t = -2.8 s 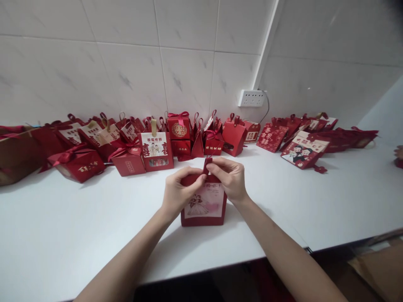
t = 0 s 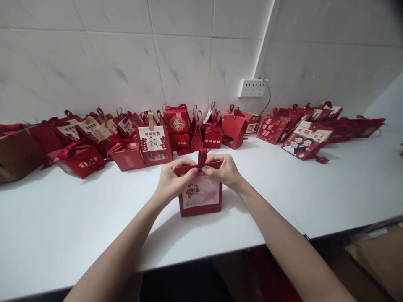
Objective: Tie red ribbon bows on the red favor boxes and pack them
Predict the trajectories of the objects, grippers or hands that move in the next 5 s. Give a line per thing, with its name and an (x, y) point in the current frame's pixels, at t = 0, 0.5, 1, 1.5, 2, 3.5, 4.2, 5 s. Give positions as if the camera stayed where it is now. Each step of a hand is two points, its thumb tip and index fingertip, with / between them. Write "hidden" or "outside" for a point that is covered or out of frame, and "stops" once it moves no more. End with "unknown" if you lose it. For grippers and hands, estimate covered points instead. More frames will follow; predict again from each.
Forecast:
red favor box with pink wedding couple picture: (201, 191) (200, 178) (203, 166) (203, 166) (196, 157) (193, 155) (189, 154) (193, 152)
left hand: (198, 170)/(197, 170) (193, 172)/(196, 164) (198, 177)/(190, 149) (199, 171)/(189, 158) (189, 160)/(186, 158) (173, 161)/(170, 163) (166, 155)/(168, 164) (172, 161)/(171, 163)
right hand: (200, 171)/(201, 170) (207, 167)/(205, 162) (209, 154)/(203, 157) (206, 160)/(202, 159) (217, 149)/(220, 136) (206, 162)/(201, 154) (203, 170)/(210, 147) (202, 176)/(212, 150)

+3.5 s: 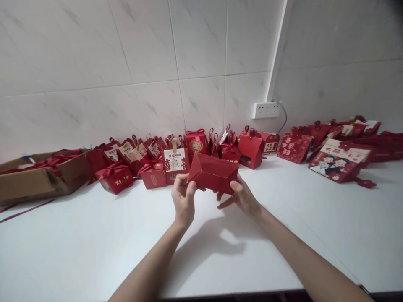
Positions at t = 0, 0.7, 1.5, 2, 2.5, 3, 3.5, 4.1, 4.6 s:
left hand: (196, 179)/(192, 180) (190, 174)/(191, 181) (194, 179)/(193, 181) (193, 177)/(192, 179) (205, 178)/(196, 179) (209, 183)/(201, 182) (217, 195)/(206, 179) (206, 194)/(189, 166) (216, 206)/(196, 172)
right hand: (226, 181)/(221, 172) (224, 189)/(229, 166) (222, 195)/(231, 169) (218, 199)/(231, 162) (218, 188)/(231, 160) (232, 174)/(232, 164) (237, 182)/(233, 166) (231, 199)/(238, 162) (229, 178)/(216, 175)

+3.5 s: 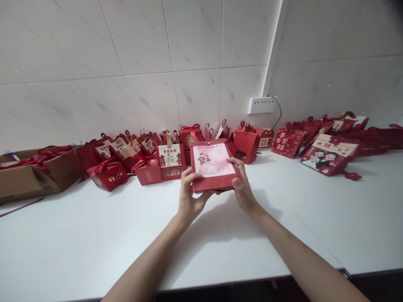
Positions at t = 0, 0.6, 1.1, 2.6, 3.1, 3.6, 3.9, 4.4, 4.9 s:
red favor box with pink wedding couple picture: (213, 167) (211, 170) (209, 168) (219, 175) (206, 163) (208, 171) (209, 171) (207, 175) (216, 170)
left hand: (212, 190)/(201, 175) (201, 190)/(183, 162) (211, 201)/(191, 168) (219, 202)/(199, 178) (210, 187)/(183, 162) (190, 169)/(204, 174) (187, 170)/(201, 170) (193, 177)/(196, 166) (207, 185)/(199, 162)
right hand: (232, 177)/(228, 162) (225, 194)/(232, 157) (224, 173)/(211, 171) (228, 183)/(219, 173) (227, 171)/(216, 164) (214, 195)/(221, 168) (227, 187)/(226, 172) (224, 171)/(219, 167) (224, 171)/(220, 169)

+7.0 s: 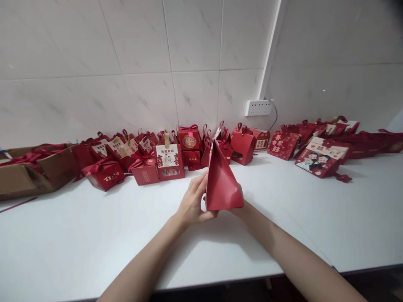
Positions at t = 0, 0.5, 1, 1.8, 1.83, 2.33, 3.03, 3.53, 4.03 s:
red favor box with pink wedding couple picture: (222, 180) (221, 181) (208, 175) (203, 172) (202, 172) (211, 166) (210, 179) (207, 181) (224, 166)
left hand: (215, 206)/(211, 175) (215, 205)/(210, 174) (212, 203)/(211, 186) (204, 187)/(190, 161) (205, 186)/(191, 161) (203, 182)/(196, 167) (200, 189)/(179, 163) (198, 191)/(176, 164) (211, 202)/(207, 179)

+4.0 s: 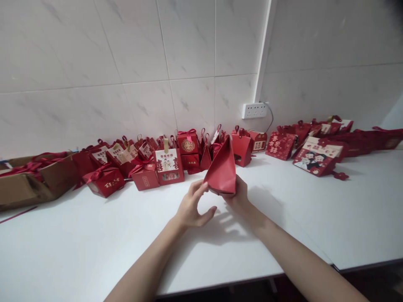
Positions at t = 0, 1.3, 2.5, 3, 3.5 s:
red favor box with pink wedding couple picture: (222, 170) (207, 179) (203, 181) (198, 176) (193, 171)
left hand: (211, 207)/(206, 184) (200, 206)/(194, 181) unknown

